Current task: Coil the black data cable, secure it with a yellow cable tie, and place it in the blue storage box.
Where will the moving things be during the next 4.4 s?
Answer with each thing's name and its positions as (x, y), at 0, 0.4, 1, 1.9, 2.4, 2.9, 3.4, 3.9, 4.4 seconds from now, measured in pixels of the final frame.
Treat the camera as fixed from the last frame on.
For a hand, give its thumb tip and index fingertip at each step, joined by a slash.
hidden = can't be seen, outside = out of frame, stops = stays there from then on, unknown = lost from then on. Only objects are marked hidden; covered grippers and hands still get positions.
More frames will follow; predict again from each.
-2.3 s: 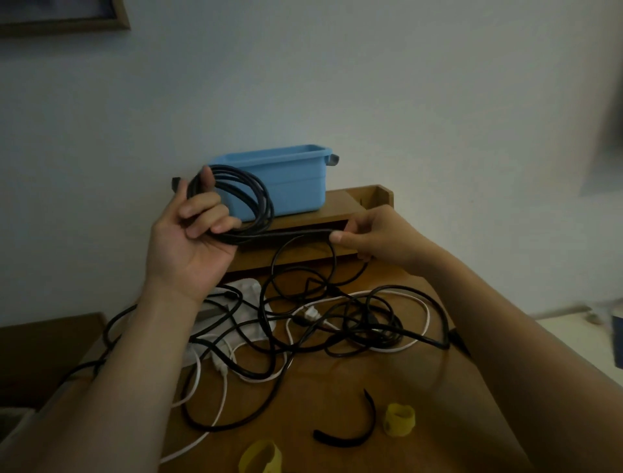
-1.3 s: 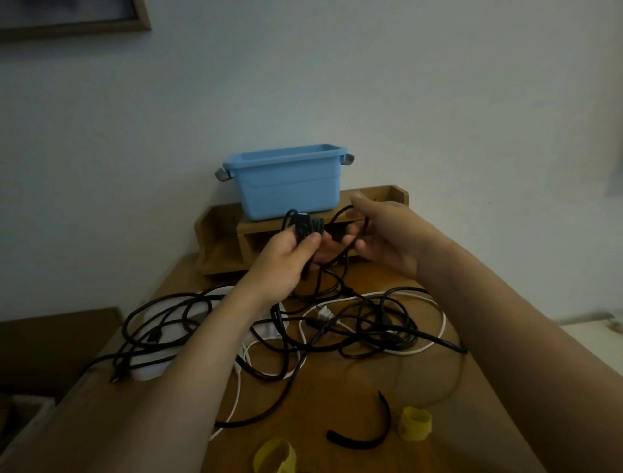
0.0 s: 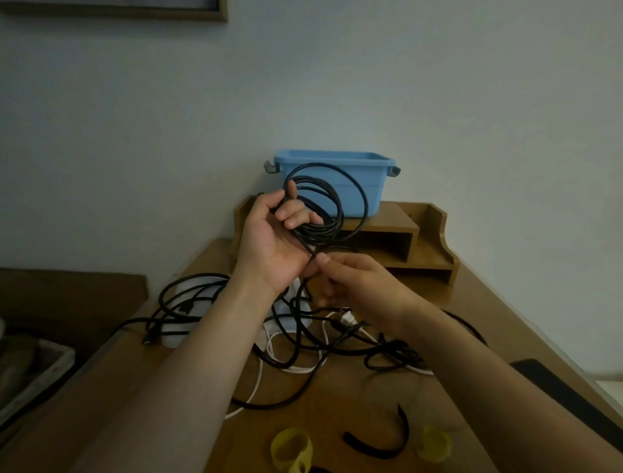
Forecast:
black data cable: (319, 207) (318, 223) (299, 202) (352, 239) (336, 241) (275, 192) (287, 193) (338, 233) (354, 261)
left hand: (287, 192)/(295, 190) (291, 193)/(293, 209) (269, 176)/(269, 197) (355, 220)/(365, 232) (335, 211)/(347, 212) (249, 176)/(265, 174) (256, 174)/(275, 171) (328, 207)/(345, 214) (366, 229)/(385, 228)
right hand: (320, 257)/(307, 275) (366, 233)/(390, 254) (390, 260)/(396, 271) (385, 215)/(364, 206) (343, 253)/(354, 261) (363, 287)/(361, 290) (354, 271)/(352, 288) (414, 205)/(406, 229) (381, 209)/(355, 222)

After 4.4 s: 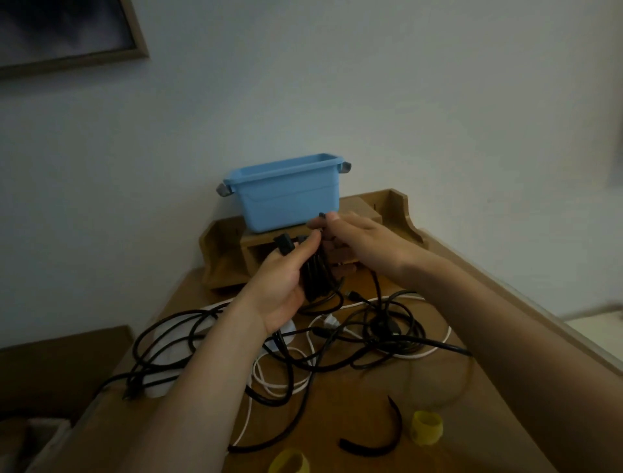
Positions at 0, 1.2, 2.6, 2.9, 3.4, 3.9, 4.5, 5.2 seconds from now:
black data cable: (315, 268) (313, 237) (321, 264) (320, 275) (314, 270) (385, 301) (408, 358) (405, 356)
left hand: (320, 234)/(338, 229) (299, 218)/(314, 234) (315, 236)/(321, 244) (302, 222)/(308, 237) (287, 244)/(289, 248) (302, 266)/(319, 272) (286, 451)/(296, 459) (295, 449)/(295, 449)
right hand: (329, 212)/(309, 229) (312, 244)/(310, 254) (329, 229)/(315, 239) (316, 242)/(307, 245) (313, 247)/(308, 231) (383, 261)/(370, 260) (405, 316)/(387, 313) (406, 315)/(384, 310)

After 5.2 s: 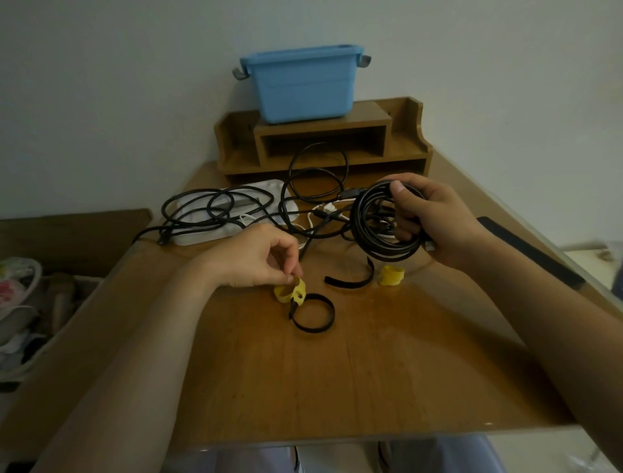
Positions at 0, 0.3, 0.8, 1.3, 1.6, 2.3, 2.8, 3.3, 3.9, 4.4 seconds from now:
black data cable: (386, 221) (380, 223) (376, 219) (367, 252) (365, 253) (357, 254) (356, 253) (354, 256) (355, 266) (355, 266)
yellow cable tie: (290, 292) (301, 291) (314, 227) (346, 178) (345, 188) (345, 200) (338, 201) (337, 193) (339, 217) (340, 221)
left hand: (291, 277)/(291, 274) (296, 287)/(315, 278) (320, 252)/(318, 196) (352, 213)/(344, 167) (343, 208)/(348, 185) (343, 217)/(348, 194) (340, 212)/(336, 188) (335, 207)/(338, 182) (336, 209)/(336, 190) (337, 207)/(340, 202)
right hand: (393, 188)/(376, 186) (390, 190)/(371, 187) (390, 185)/(367, 182) (366, 207)/(342, 212) (366, 206)/(356, 214) (358, 213)/(343, 208) (349, 227)/(345, 210) (353, 220)/(348, 215) (351, 228)/(347, 223) (347, 231)/(349, 232)

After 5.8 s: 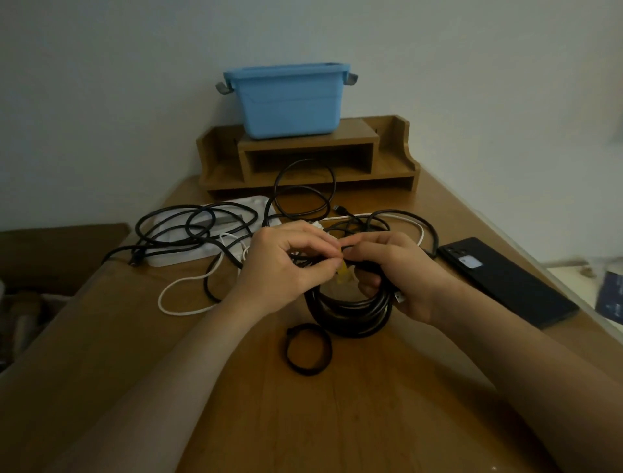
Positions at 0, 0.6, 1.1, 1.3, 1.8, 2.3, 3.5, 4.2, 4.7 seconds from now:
black data cable: (349, 298) (340, 283) (339, 275) (341, 277) (348, 272) (351, 252) (329, 104) (311, 23) (302, 88)
yellow cable tie: (342, 269) (329, 248) (329, 241) (334, 242) (355, 225) (373, 210) (353, 85) outside (299, 85)
blue storage box: (289, 99) (289, 99) (289, 99) (289, 99) (289, 99) (289, 99) (289, 99) (289, 79) (285, 78)
left hand: (336, 259)/(340, 254) (334, 250)/(317, 238) (323, 238)/(313, 237) (331, 245)/(319, 238) (338, 241)/(343, 240) (337, 232)/(343, 227) (257, 94)/(257, 82) (255, 104)/(260, 92) (252, 95)/(259, 83)
right hand: (345, 253)/(329, 251) (336, 249)/(331, 228) (345, 248)/(330, 237) (339, 258)/(332, 240) (349, 234)/(343, 236) (365, 213)/(358, 226) (347, 91)/(350, 98) (323, 10)/(328, 8) (303, 77)/(312, 79)

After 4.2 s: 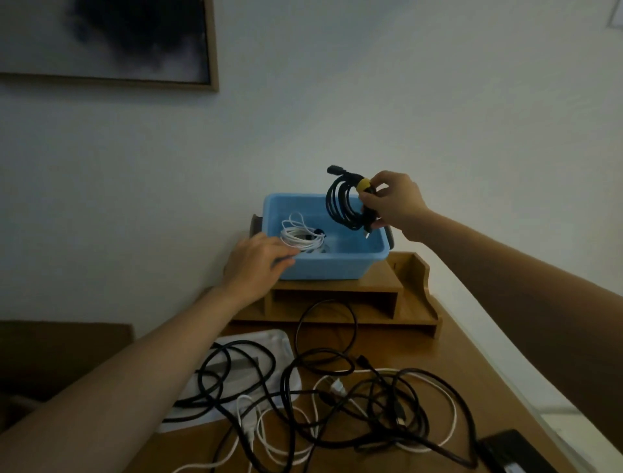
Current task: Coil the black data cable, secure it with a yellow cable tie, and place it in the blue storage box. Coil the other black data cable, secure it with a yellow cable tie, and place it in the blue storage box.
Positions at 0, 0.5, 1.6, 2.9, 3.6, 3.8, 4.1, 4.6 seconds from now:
black data cable: (350, 201) (333, 238) hidden hidden hidden hidden hidden hidden
yellow cable tie: (363, 185) (330, 235) hidden hidden hidden hidden hidden hidden
black data cable: (385, 405) (385, 405) (385, 405) (383, 408) (355, 369) (352, 363) (355, 359) (372, 368)
left hand: (291, 259)/(296, 248) (288, 251)/(297, 239) outside (350, 412)/(353, 402) (331, 333)/(337, 330) (328, 324)/(334, 319) (328, 320)/(339, 315) (336, 388)/(341, 366)
right hand: (362, 195)/(366, 191) (336, 231)/(343, 230) outside (416, 443)/(409, 418) (377, 347)/(373, 330) (360, 339)/(362, 310) (388, 307)/(376, 316) (456, 278)/(443, 283)

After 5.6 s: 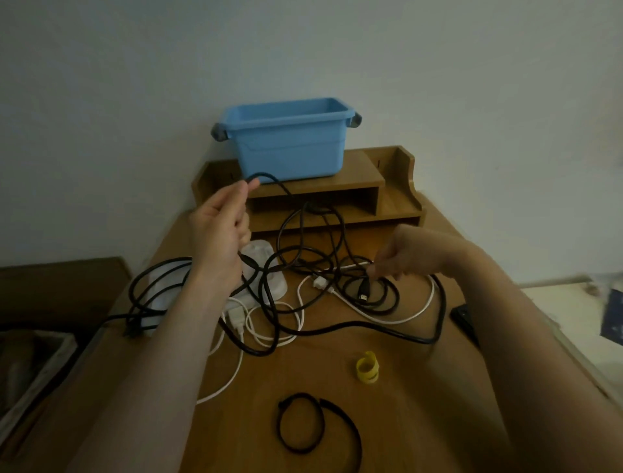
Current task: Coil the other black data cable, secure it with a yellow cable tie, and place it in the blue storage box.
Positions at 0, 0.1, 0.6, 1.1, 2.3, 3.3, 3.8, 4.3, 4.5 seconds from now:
black data cable: (321, 244) (321, 241) (319, 240) (328, 241) (339, 233) (327, 252) (360, 216) (346, 209) (336, 226)
left hand: (241, 186)/(256, 181) (233, 179)/(250, 171) (226, 171)/(244, 162) (257, 182)/(272, 178) (249, 216)/(250, 217) (277, 190)/(284, 192) (295, 223)/(297, 217) (301, 225)/(300, 222) (318, 236)/(323, 232)
right hand: (365, 270)/(375, 279) (370, 276)/(380, 277) (349, 247)/(337, 238) (345, 201)/(341, 206) (414, 178)/(397, 188) (334, 212)/(324, 237) (451, 161)/(441, 168) (404, 154)/(386, 166) (336, 200)/(333, 213)

